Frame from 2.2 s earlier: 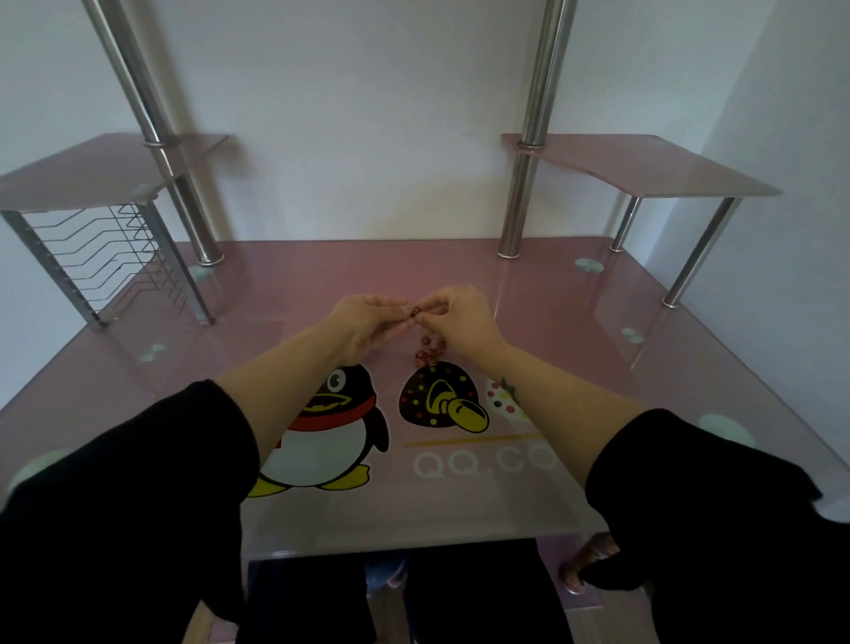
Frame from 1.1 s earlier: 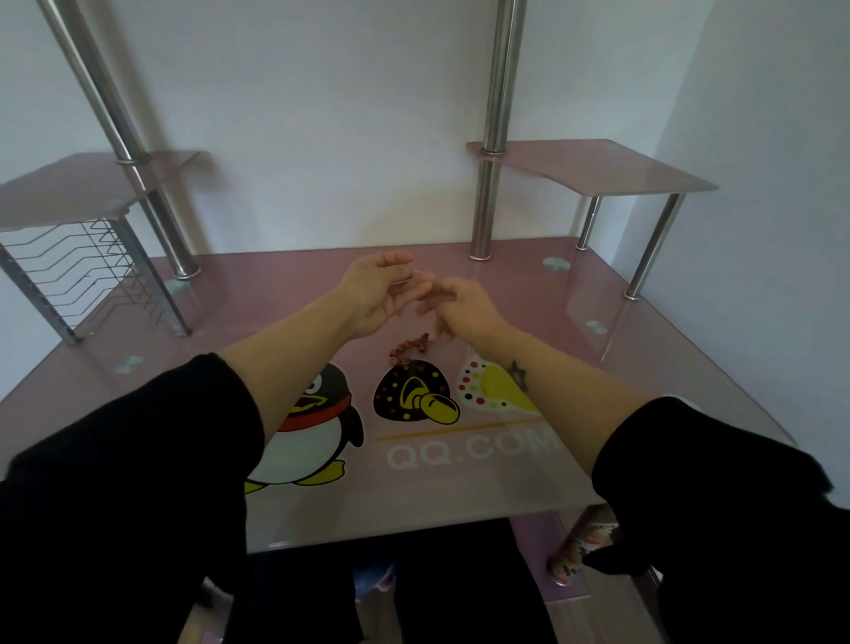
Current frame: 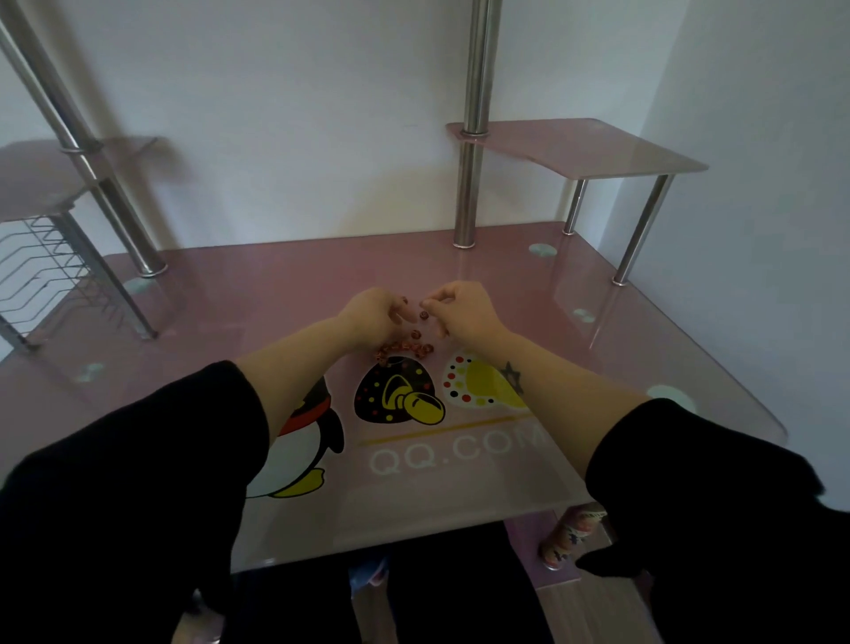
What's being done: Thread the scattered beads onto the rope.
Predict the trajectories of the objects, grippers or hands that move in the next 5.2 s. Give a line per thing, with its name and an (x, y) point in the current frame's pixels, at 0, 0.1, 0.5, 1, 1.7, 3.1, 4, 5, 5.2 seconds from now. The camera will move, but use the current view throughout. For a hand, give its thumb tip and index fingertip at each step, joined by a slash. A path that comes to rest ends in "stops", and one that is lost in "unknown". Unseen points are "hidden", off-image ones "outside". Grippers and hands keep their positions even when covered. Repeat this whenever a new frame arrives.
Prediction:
clear cord strung with red-brown beads: (404, 348) (404, 349) (404, 347) (397, 340) (360, 345) (377, 352) (362, 352) stops
red-brown bead: (424, 315) (424, 315) (424, 315) (424, 315) (424, 315) hidden (383, 300) (359, 306) (359, 306)
left hand: (407, 331)/(414, 321) (407, 332)/(414, 323) (412, 334)/(396, 337) (387, 287)/(395, 290) (309, 283)/(311, 283) (435, 309)/(436, 305) (381, 298)/(386, 297) (354, 312)/(359, 299) (353, 313)/(361, 300)
right hand: (423, 300)/(423, 310) (425, 301)/(424, 311) (426, 303)/(425, 312) (418, 293)/(415, 302) (413, 270)/(408, 277) (448, 297)/(447, 311) (397, 296)/(399, 303) (377, 294)/(376, 299) (376, 295)/(375, 300)

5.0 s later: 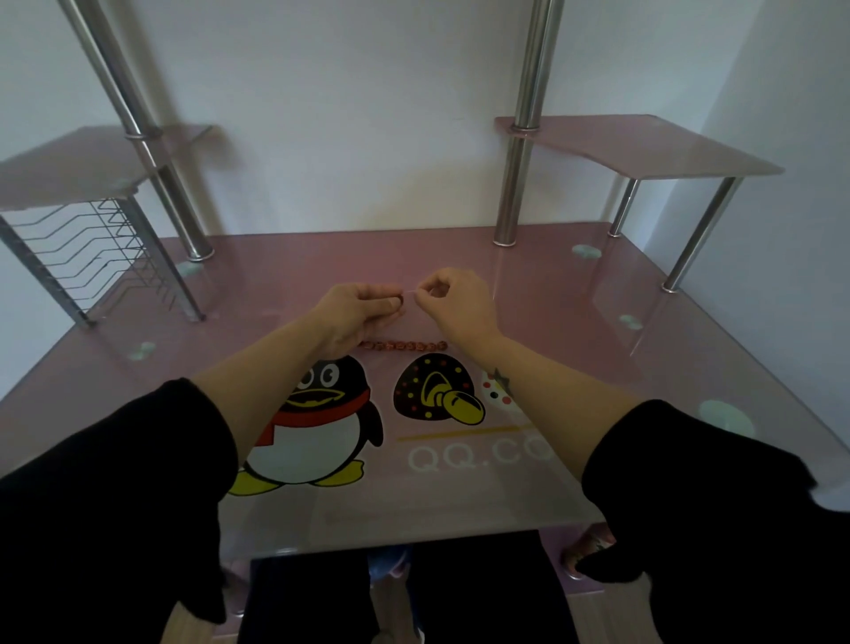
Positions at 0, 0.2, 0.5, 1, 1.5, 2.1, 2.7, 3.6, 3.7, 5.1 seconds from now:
red-brown bead: (401, 300) (401, 301) (402, 300) (403, 299) (405, 301) (418, 319) (434, 339) stops
left hand: (396, 306)/(401, 293) (394, 308)/(403, 294) (394, 305)/(402, 292) (397, 306)/(403, 295) (401, 302)/(405, 301) (399, 280)/(399, 276) (413, 271)/(415, 267) (424, 294)/(427, 290) (420, 291)/(425, 290) (410, 285)/(414, 287)
right hand: (419, 290)/(418, 295) (418, 291)/(418, 295) (418, 293)/(417, 300) (415, 295)/(415, 300) (409, 299)/(407, 299) (444, 304)/(427, 280) (427, 281)/(424, 287) (439, 294)/(437, 301) (436, 291)/(435, 297) (432, 283)/(431, 285)

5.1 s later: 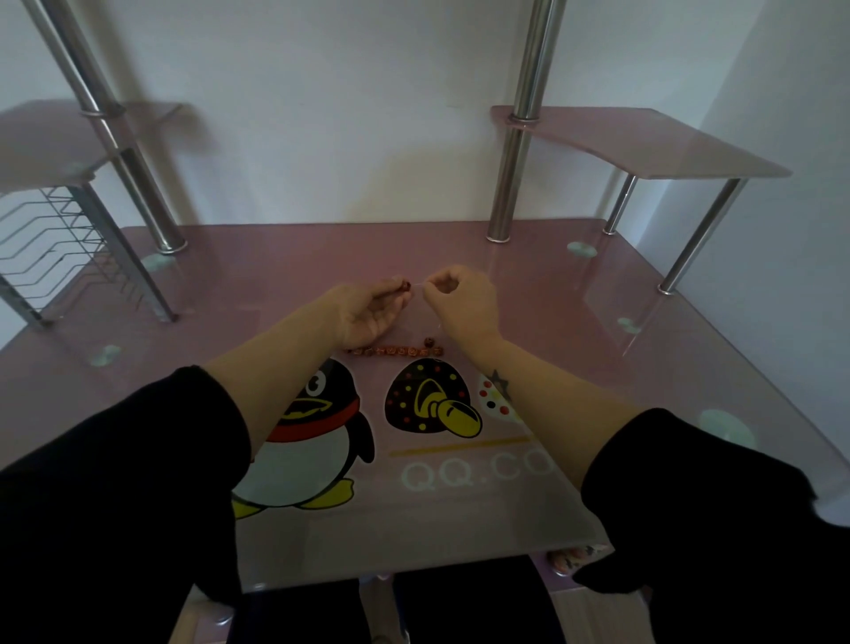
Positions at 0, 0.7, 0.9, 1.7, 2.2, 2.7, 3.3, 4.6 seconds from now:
left hand: (402, 285)/(406, 287) (404, 285)/(410, 288) (407, 286)/(411, 288) (404, 285)/(409, 288) (405, 286)/(410, 288) (409, 288)/(413, 289) (407, 272)/(406, 289) (438, 294)/(437, 293)
right hand: (425, 283)/(424, 286) (427, 284)/(428, 287) (427, 284)/(426, 287) (425, 284)/(426, 287) (423, 286)/(423, 289) (418, 284)/(416, 290) (421, 289)/(415, 287) (456, 296)/(454, 302)

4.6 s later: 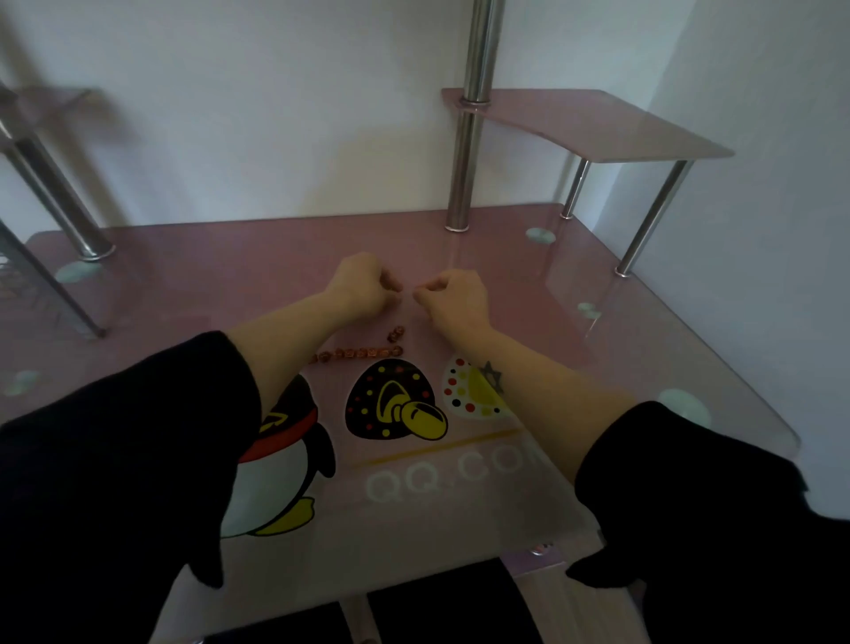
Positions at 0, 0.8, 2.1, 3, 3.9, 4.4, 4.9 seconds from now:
clear cord strung with red-brown beads: (361, 353) (352, 354) (356, 353) (355, 354) (357, 353) (367, 351) (384, 351)
red-brown bead: (397, 288) (362, 282) (378, 290) (378, 284) (380, 322) hidden hidden
left hand: (398, 290)/(396, 289) (359, 278)/(367, 285) (376, 288)/(381, 292) (373, 279)/(377, 287) (369, 251)/(371, 257) (400, 280)/(401, 279) (431, 292)/(433, 291)
right hand: (416, 291)/(414, 297) (385, 282)/(388, 288) (383, 283)/(378, 300) (385, 286)/(386, 286) (388, 278)/(381, 275) (434, 295)/(431, 300) (441, 289)/(447, 307)

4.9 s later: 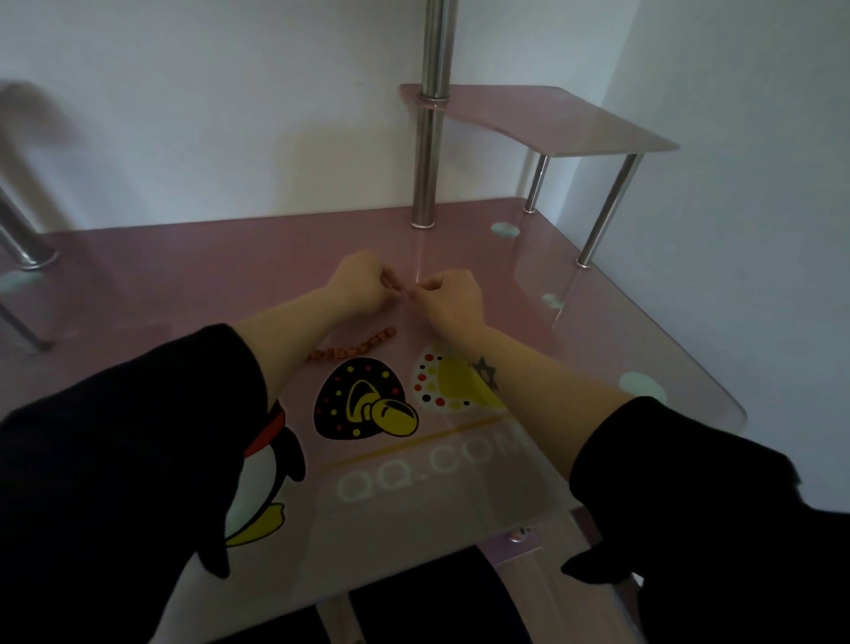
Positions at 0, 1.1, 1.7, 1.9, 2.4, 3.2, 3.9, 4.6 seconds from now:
clear cord strung with red-brown beads: (353, 351) (324, 353) stops
red-brown bead: (400, 288) (322, 305) stops
left hand: (398, 289)/(400, 288) (315, 307)/(324, 303) stops
right hand: (408, 286)/(415, 303) (336, 308)/(343, 320) stops

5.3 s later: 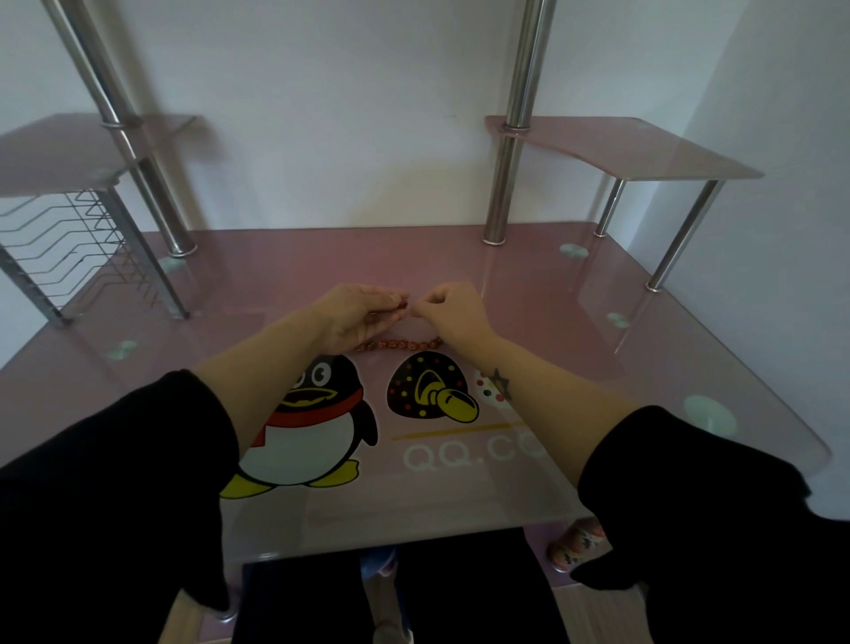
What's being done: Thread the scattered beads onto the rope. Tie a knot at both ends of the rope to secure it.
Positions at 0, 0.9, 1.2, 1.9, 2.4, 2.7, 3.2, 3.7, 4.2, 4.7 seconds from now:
red-brown bead: (404, 304) (402, 299) (402, 298) (341, 341) (342, 339) hidden hidden hidden hidden hidden
left hand: (397, 303)/(407, 299) (397, 292)/(401, 298) (396, 287)/(399, 299) (370, 280)/(368, 288) (355, 322)/(320, 322) (344, 341)/(325, 333) (380, 261)/(388, 267) (413, 255)/(416, 263) (426, 266)/(428, 274) (408, 264)/(415, 268)
right hand: (410, 307)/(411, 316) (406, 300)/(407, 306) (404, 303)/(405, 304) (382, 294)/(382, 302) (379, 300)/(379, 310) (377, 306)/(378, 315) (401, 258)/(400, 265) (410, 241)/(408, 237) (413, 241)/(410, 240) (417, 256)/(419, 265)

